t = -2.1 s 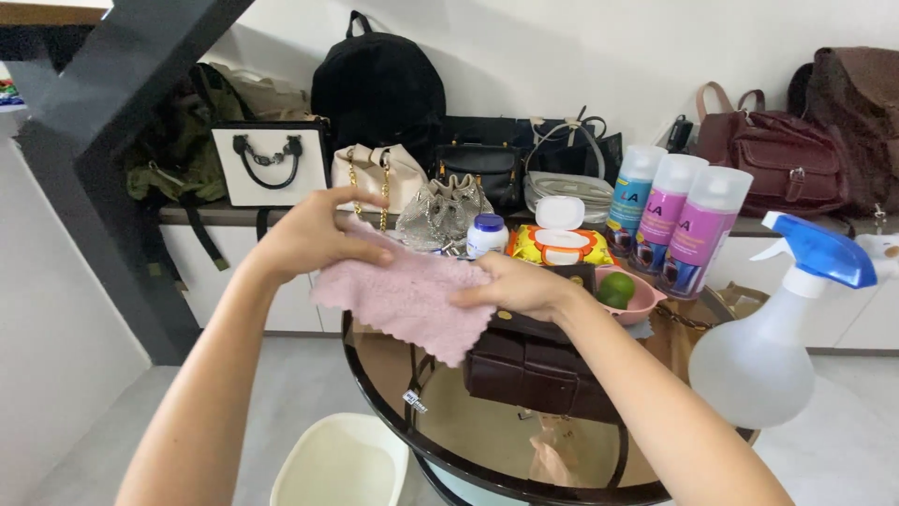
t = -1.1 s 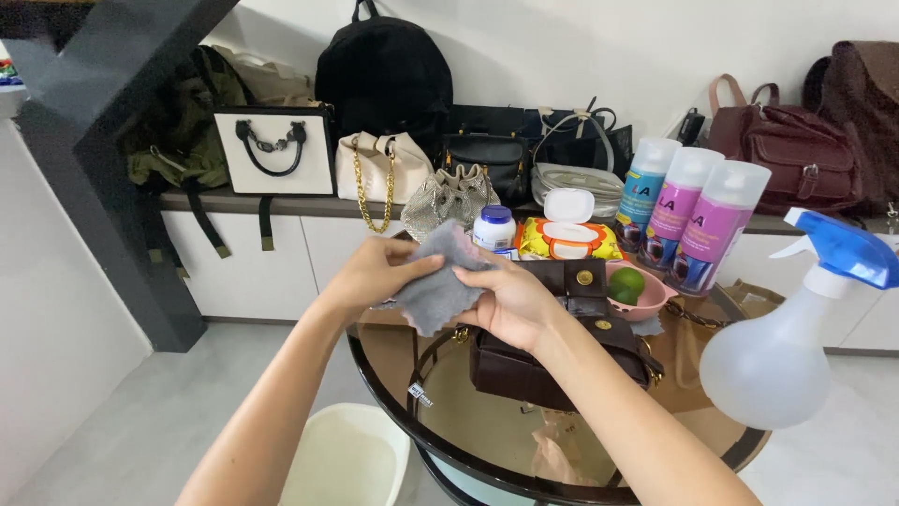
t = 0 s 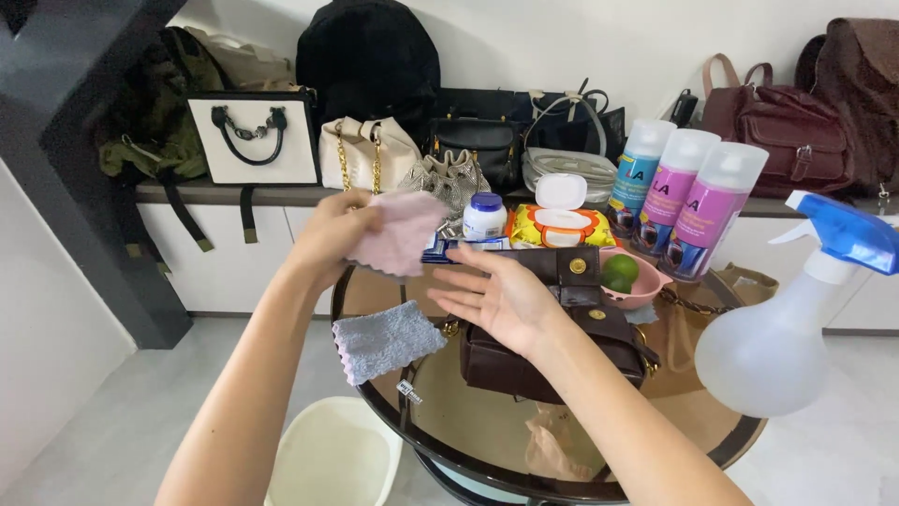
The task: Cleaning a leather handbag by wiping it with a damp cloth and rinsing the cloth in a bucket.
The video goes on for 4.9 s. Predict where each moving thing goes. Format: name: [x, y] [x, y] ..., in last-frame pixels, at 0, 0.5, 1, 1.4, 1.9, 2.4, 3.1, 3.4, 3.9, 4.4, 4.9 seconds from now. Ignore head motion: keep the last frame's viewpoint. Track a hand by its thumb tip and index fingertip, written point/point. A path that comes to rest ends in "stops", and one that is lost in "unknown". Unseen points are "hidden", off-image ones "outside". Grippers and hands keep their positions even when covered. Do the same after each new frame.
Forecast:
pink and grey two-sided cloth: [386, 340] [386, 340] [386, 340] [386, 340] [386, 340] [386, 340] [290, 342] [329, 448] [347, 467] [336, 447] [332, 453]
folded pink cloth with grey backing: [399, 232] [444, 283] [460, 301] [461, 289] [460, 288] [393, 264] [381, 287] stops
left hand: [390, 224]/[389, 215] [454, 228]/[470, 209] [442, 262]/[444, 272] [445, 252]/[459, 253] [407, 208]/[429, 241] [381, 245]/[363, 245] [285, 324]/[284, 323] [314, 435]/[328, 430] [355, 469]/[351, 467] [357, 466]/[347, 469] [325, 434]/[335, 441]
right hand: [458, 243]/[447, 251] [462, 253]/[463, 246] [459, 265]/[454, 254] [468, 253]/[459, 249] [464, 253]/[465, 248] [488, 242]/[494, 221] [449, 280]/[444, 260] [440, 292]/[429, 270] outside [366, 440]/[356, 434] [345, 443]/[352, 446]

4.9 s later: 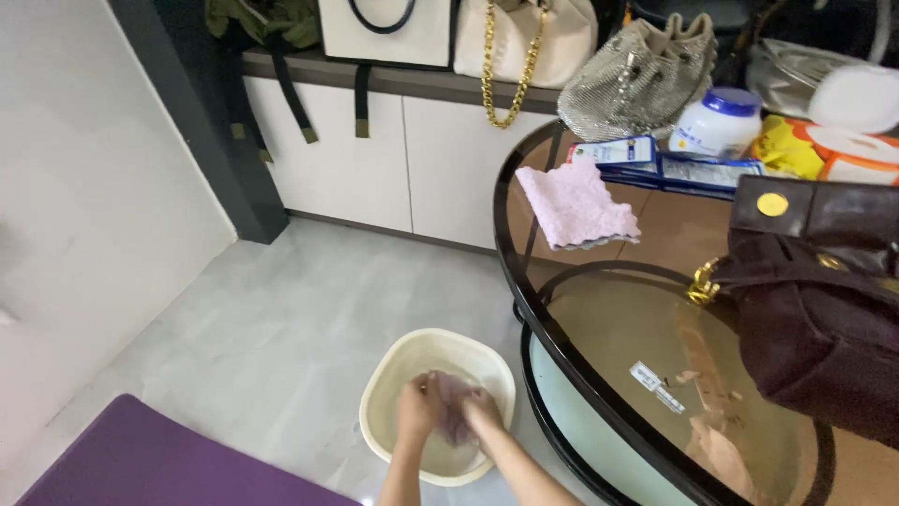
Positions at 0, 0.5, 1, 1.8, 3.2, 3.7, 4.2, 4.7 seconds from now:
pink and grey two-sided cloth: [449, 405] [438, 405] [443, 431] [437, 376] [442, 355] [438, 371] [454, 381] [460, 398]
left hand: [433, 374]/[440, 383] [412, 364]/[416, 390] [422, 413]/[423, 418] [451, 377]/[461, 376] [452, 367]/[447, 355] [437, 370]/[431, 341] [453, 395]/[456, 366] [460, 410]/[455, 367]
right hand: [457, 390]/[459, 392] [447, 376]/[455, 385] [462, 420]/[464, 426] [441, 373]/[432, 363] [450, 343]/[446, 350] [449, 389]/[459, 397] [455, 384]/[443, 371] [455, 381]/[449, 391]

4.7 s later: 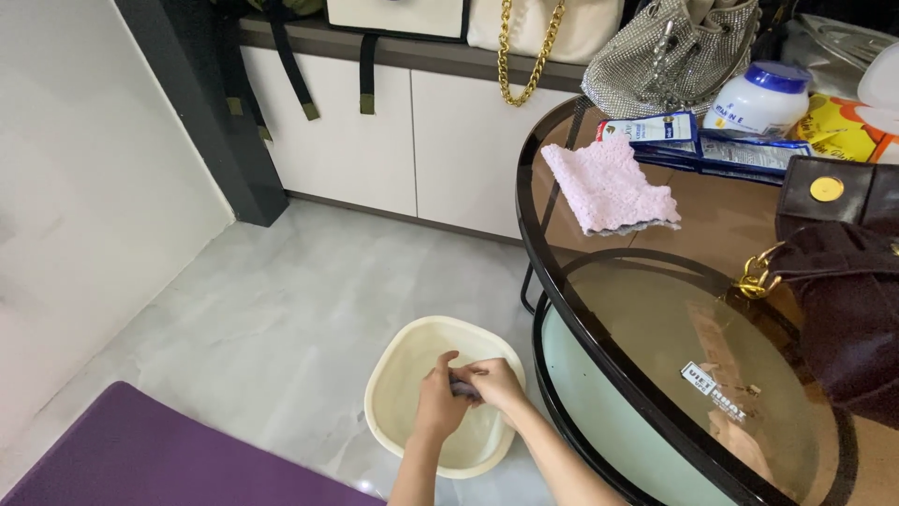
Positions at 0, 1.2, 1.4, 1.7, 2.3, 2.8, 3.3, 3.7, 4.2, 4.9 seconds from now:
pink and grey two-sided cloth: [462, 387] hidden hidden [463, 374] [454, 380] [446, 384] [436, 374] hidden hidden [458, 378]
left hand: [461, 399]/[457, 354] [426, 374]/[413, 370] [430, 376]/[430, 368] [437, 387]/[452, 343] [437, 389]/[448, 361] [458, 399]/[438, 360] [436, 374]/[437, 382] [433, 356]/[443, 384] [431, 350]/[437, 390] [465, 391]/[458, 357]
right hand: [456, 369]/[450, 379] [426, 351]/[451, 371] [437, 338]/[442, 362] [476, 317]/[442, 343] [456, 335]/[448, 401] [439, 357]/[451, 375] [440, 343]/[452, 380] [438, 343]/[457, 380] [435, 354]/[460, 378] [455, 391]/[469, 393]

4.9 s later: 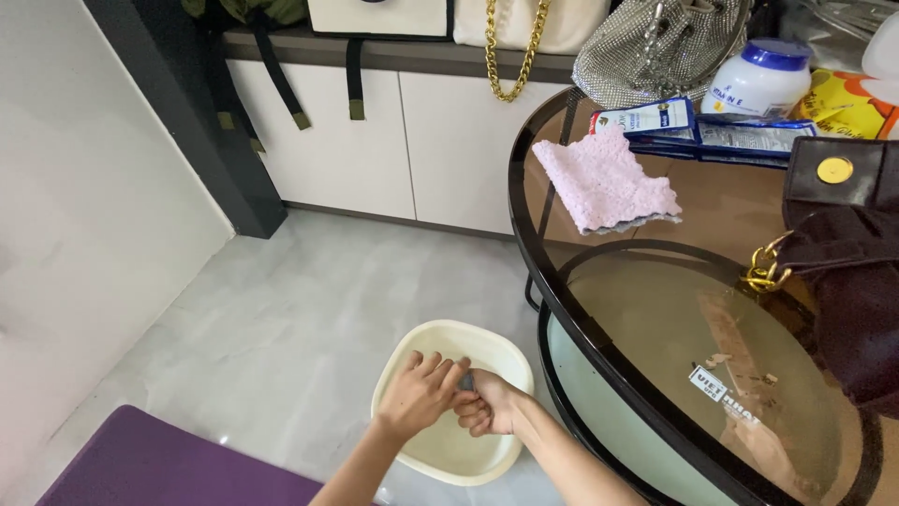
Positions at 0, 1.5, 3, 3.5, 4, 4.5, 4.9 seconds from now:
pink and grey two-sided cloth: [465, 379] hidden [484, 363] [479, 345] [461, 353] [464, 359] [496, 351]
left hand: [472, 392]/[463, 359] [450, 363]/[460, 400] [472, 358]/[478, 352] [460, 349]/[471, 341] [458, 355]/[455, 349] [455, 323]/[461, 323] [467, 354]/[471, 346]
right hand: [463, 393]/[476, 394] [443, 361]/[463, 389] [486, 337]/[489, 340] [510, 315]/[510, 357] [456, 362]/[465, 341] [447, 375]/[451, 347] [513, 340]/[519, 370]

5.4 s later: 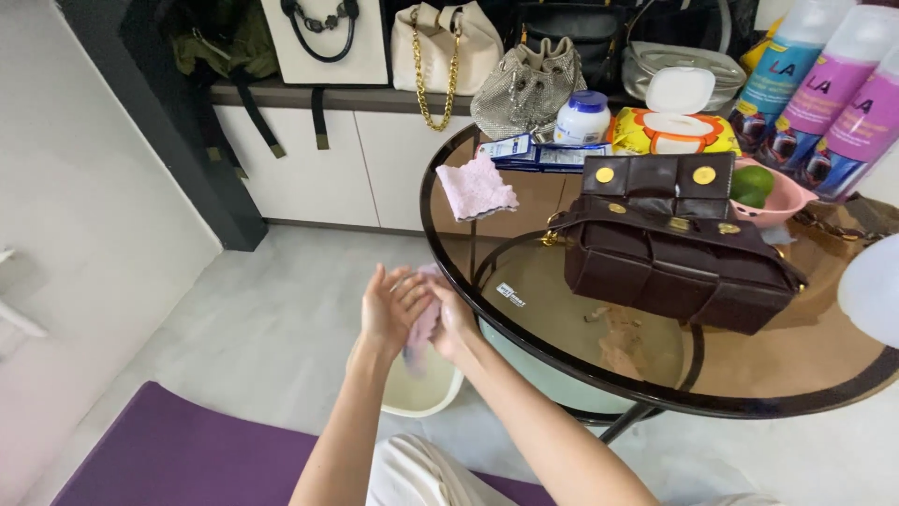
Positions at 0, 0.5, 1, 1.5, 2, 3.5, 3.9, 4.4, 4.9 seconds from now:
pink and grey two-sided cloth: [424, 318] [401, 304] [404, 291] [441, 365] [417, 334] outside [853, 178] [767, 203] [707, 204]
dark brown woven leather handbag: [674, 247] [674, 247] [674, 247] [674, 247] [674, 247] [659, 233] [655, 232] [639, 233] [644, 261]
left hand: [375, 265]/[401, 269] [396, 301]/[398, 326] [389, 275]/[382, 294] [436, 308]/[452, 314] [364, 288]/[378, 284] [647, 154]/[639, 136] [647, 189]/[608, 207] [582, 128]/[610, 192] [562, 153]/[597, 212]
right hand: [422, 280]/[417, 283] [402, 271]/[403, 280] [443, 272]/[444, 279] [472, 290]/[423, 295] [438, 296]/[407, 305] outside outside [713, 206]/[697, 168] [649, 244]/[641, 209]

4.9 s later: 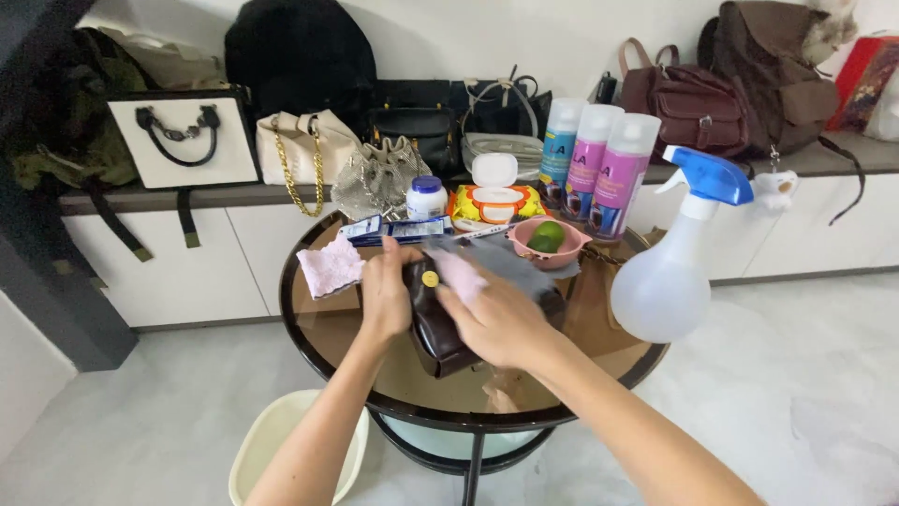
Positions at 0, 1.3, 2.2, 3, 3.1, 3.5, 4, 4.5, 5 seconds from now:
pink and grey two-sided cloth: [480, 270] [533, 292] [474, 304] [480, 301] [477, 302] [503, 262] [473, 307] [479, 307] [471, 286]
left hand: [382, 242]/[426, 283] [370, 254]/[410, 300] [385, 256]/[412, 306] [386, 257]/[411, 307] [388, 256]/[411, 307] [389, 257]/[409, 305] [388, 258]/[412, 309] [389, 257]/[409, 307] [405, 265]/[409, 309]
right hand: [442, 307]/[443, 279] [527, 294]/[534, 314] [455, 323]/[477, 319] [475, 292]/[486, 304] [467, 304]/[480, 306] [503, 248]/[492, 249] [464, 306]/[462, 313] [461, 301]/[483, 308] [460, 304]/[455, 275]

